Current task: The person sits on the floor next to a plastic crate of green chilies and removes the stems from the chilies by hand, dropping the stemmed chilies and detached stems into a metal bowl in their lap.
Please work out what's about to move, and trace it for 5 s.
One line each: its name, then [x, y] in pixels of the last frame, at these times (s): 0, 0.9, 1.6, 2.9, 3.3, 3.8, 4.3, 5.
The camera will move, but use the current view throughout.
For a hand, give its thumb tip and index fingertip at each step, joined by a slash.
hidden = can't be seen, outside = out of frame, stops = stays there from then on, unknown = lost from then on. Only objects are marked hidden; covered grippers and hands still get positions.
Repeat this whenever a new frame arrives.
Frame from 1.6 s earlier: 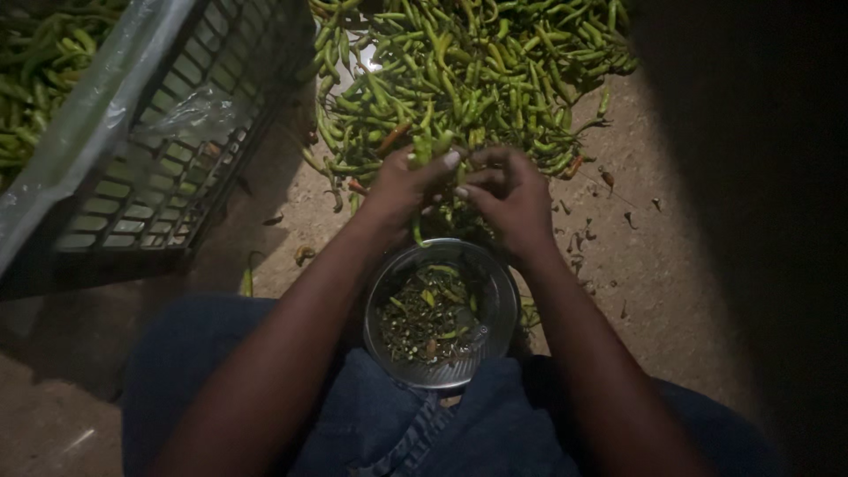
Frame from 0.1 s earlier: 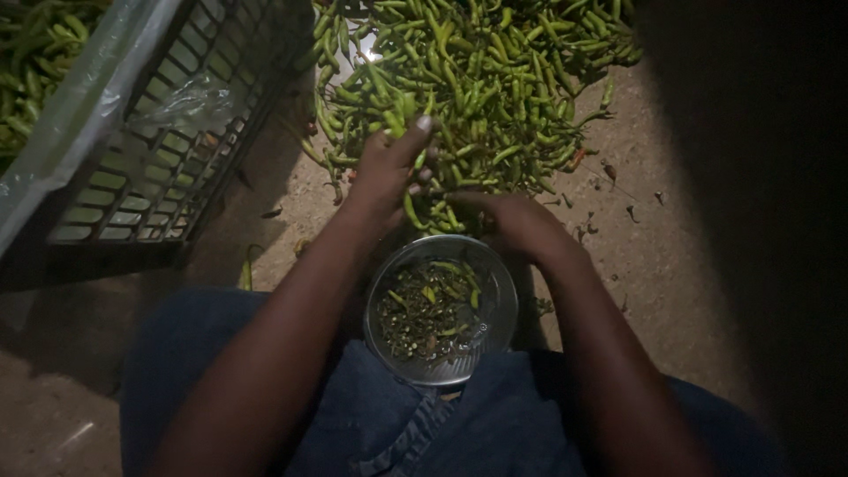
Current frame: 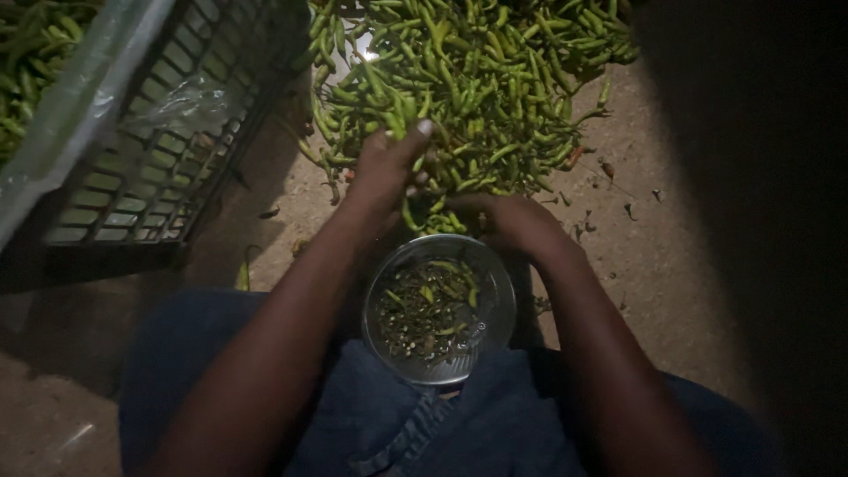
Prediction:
bunch of green chilies: [401, 126] [416, 137] [421, 141] [425, 147] [427, 150] [402, 137] [395, 134] [414, 143]
small red chili: hidden [478, 211] [478, 211] hidden hidden [476, 211] [409, 174] [428, 182]
green chili: hidden [492, 152] [469, 151] hidden hidden hidden hidden hidden
left hand: [425, 126]/[430, 132] [444, 142]/[441, 139] [454, 155]/[459, 143] [449, 153]/[455, 150] [458, 168]/[457, 164] [434, 134]/[431, 129] [423, 129]/[423, 141] [436, 140]/[438, 147]
right hand: [483, 245]/[450, 202] [487, 174]/[502, 137] [503, 157]/[480, 174] [478, 181]/[475, 178] [479, 180]/[483, 185] [472, 225]/[477, 212] [466, 231]/[471, 222] [469, 181]/[469, 188]

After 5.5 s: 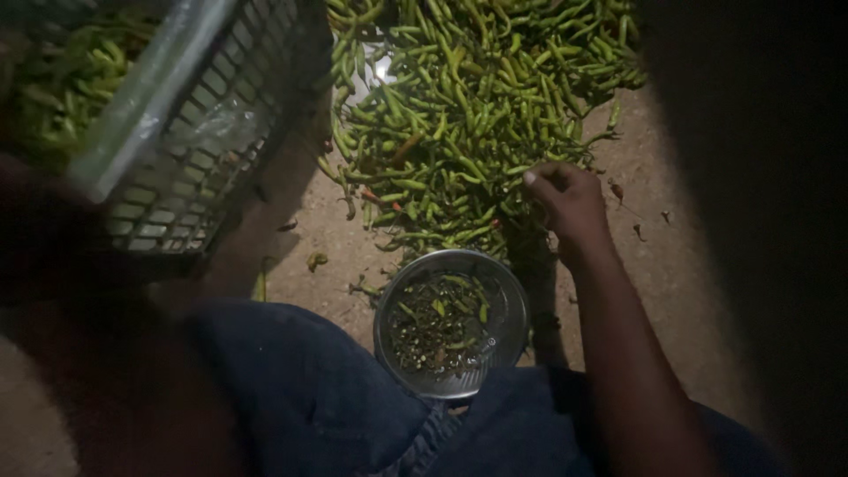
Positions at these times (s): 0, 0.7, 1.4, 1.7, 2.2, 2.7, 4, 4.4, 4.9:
handful of green chilies: hidden [479, 171] [509, 161] [511, 152] [482, 173] hidden hidden hidden hidden
bunch of green chilies: hidden hidden hidden hidden hidden hidden hidden [471, 176] [439, 167]
left hand: [144, 53]/[131, 34] [426, 162]/[368, 103] [468, 154]/[480, 135] [443, 141]/[457, 110] [424, 154]/[429, 108] [455, 171]/[463, 160] [483, 213]/[474, 222] [470, 181]/[474, 190] [470, 180]/[459, 177]
right hand: [529, 178]/[529, 180] [554, 175]/[590, 173] [544, 169]/[535, 135] [592, 139]/[590, 108] [531, 181]/[539, 165] [498, 199]/[499, 182] [492, 200]/[491, 198] [530, 178]/[544, 183] [503, 205]/[509, 200]

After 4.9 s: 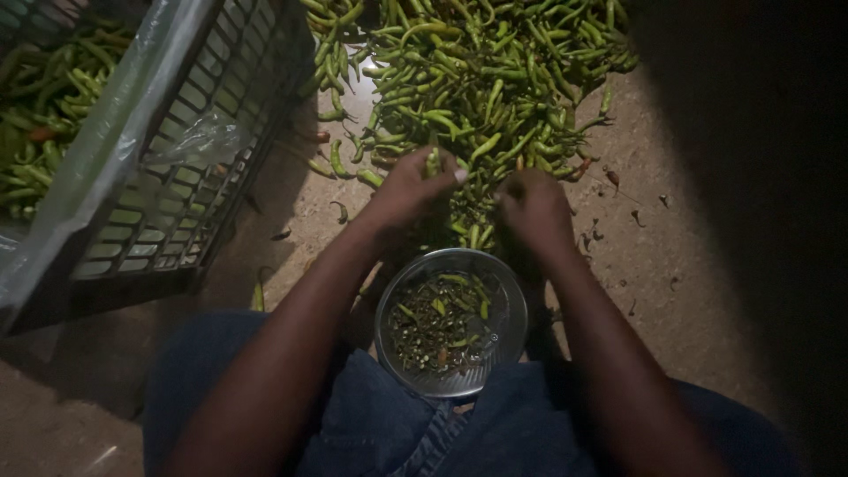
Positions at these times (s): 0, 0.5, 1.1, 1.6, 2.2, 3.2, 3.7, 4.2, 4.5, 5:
bunch of green chilies: [433, 163] [449, 193] [438, 169] [435, 162] [449, 174] [440, 171] [450, 180] [434, 167] [434, 167] [410, 151]
left hand: [465, 175]/[454, 172] [475, 207]/[471, 197] [458, 181]/[461, 172] [449, 177]/[454, 170] [470, 188]/[474, 182] [468, 187]/[464, 174] [468, 193]/[468, 183] [460, 174]/[462, 172] [462, 177]/[466, 170] [435, 163]/[438, 152]
right hand: [500, 197]/[506, 192] [489, 191]/[489, 190] [529, 168]/[533, 156] [494, 235]/[484, 215] [482, 210]/[480, 202] [493, 185]/[489, 184] [517, 171]/[523, 176] [488, 183]/[485, 172] [482, 199]/[480, 176] [517, 162]/[508, 167]

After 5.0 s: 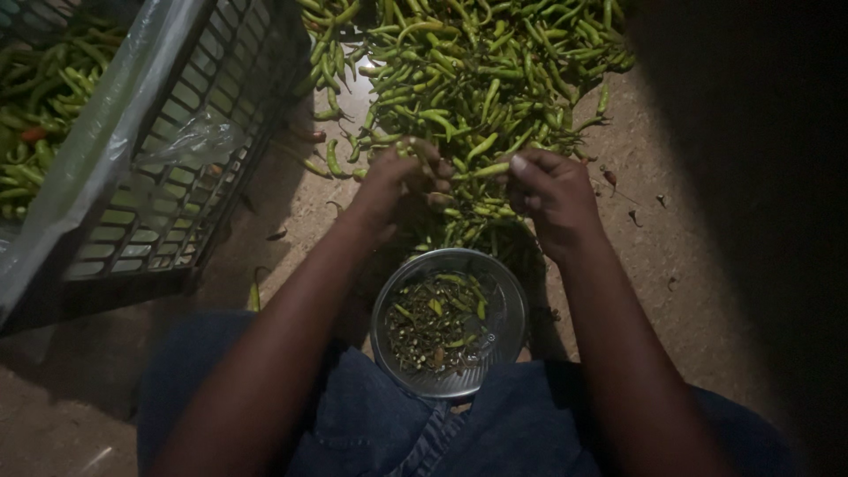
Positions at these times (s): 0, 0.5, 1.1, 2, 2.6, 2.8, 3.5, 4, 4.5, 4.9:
bunch of green chilies: [408, 151] [438, 184] [439, 175] [424, 167] [449, 199] [444, 195] [361, 125] [385, 141] [414, 170] [428, 179]
green chili: [488, 171] [481, 191] [467, 175] hidden hidden hidden hidden hidden hidden hidden
left hand: [433, 163]/[435, 152] [475, 201]/[471, 199] [474, 193]/[468, 191] [462, 181]/[467, 172] [448, 207]/[465, 185] [450, 198]/[465, 181] [388, 113]/[387, 106] [421, 150]/[415, 152] [440, 185]/[423, 182] [461, 197]/[447, 189]
right hand: [515, 162]/[505, 167] [490, 182]/[497, 189] [495, 165]/[504, 184] [477, 188]/[478, 187] [484, 194]/[487, 197] [489, 190]/[482, 195] [581, 133]/[569, 142] [530, 203]/[535, 189] [519, 217]/[526, 187] [485, 213]/[490, 200]

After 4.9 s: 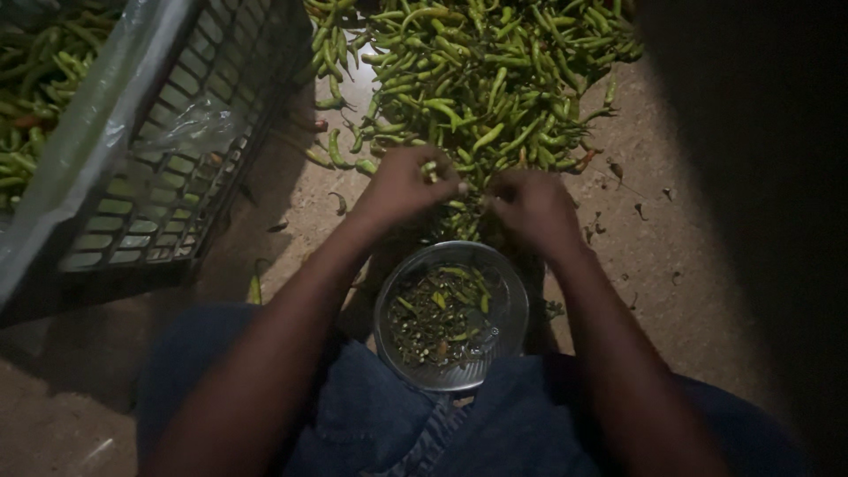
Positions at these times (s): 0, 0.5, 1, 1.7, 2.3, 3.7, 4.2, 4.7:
bunch of green chilies: [431, 171] [452, 196] [424, 161] [447, 174] [440, 169] [441, 159] [422, 151] [429, 152]
left hand: [464, 189]/[449, 181] [480, 221]/[472, 208] [466, 168]/[470, 182] [480, 193]/[479, 180] [468, 185]/[465, 192] [468, 171]/[476, 158] [455, 157]/[460, 149] [464, 162]/[468, 155]
right hand: [488, 205]/[493, 193] [483, 194]/[484, 193] [542, 144]/[551, 161] [505, 175]/[502, 169] [516, 170]/[535, 184] [477, 196]/[485, 203] [501, 165]/[496, 166] [503, 174]/[500, 187]

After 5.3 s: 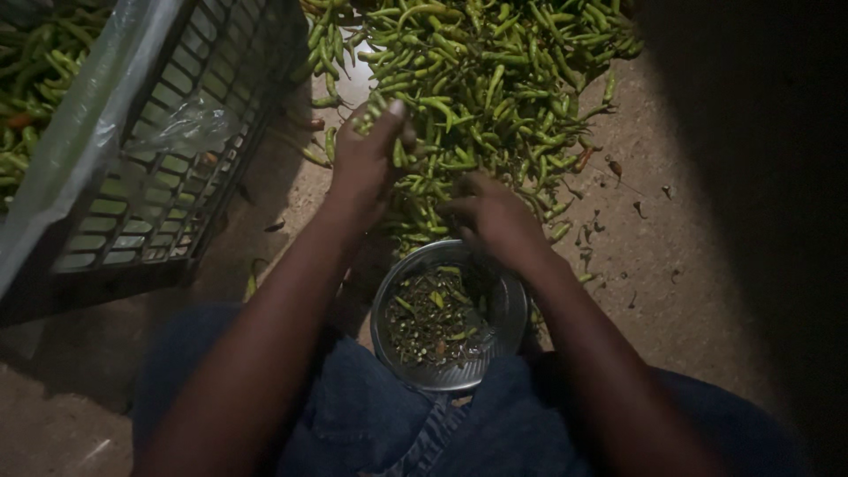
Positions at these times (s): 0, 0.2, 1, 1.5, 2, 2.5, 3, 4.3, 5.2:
bunch of green chilies: [380, 122] [408, 137] [439, 203] [443, 176] [447, 185] [444, 172] [446, 172] [388, 124] [432, 160]
left hand: [399, 107]/[401, 124] [434, 153]/[414, 127] [438, 226]/[425, 209] [456, 196]/[443, 168] [470, 204]/[463, 198] [473, 190]/[463, 203] [478, 191]/[464, 201] [415, 116]/[419, 115] [443, 172]/[447, 166]
right hand: [463, 233]/[441, 209] [489, 200]/[498, 157] [457, 224]/[460, 193] [467, 206]/[464, 198] [483, 182]/[486, 182] [489, 175]/[500, 180] [500, 177]/[509, 177] [472, 235]/[476, 198] [471, 210]/[483, 156]

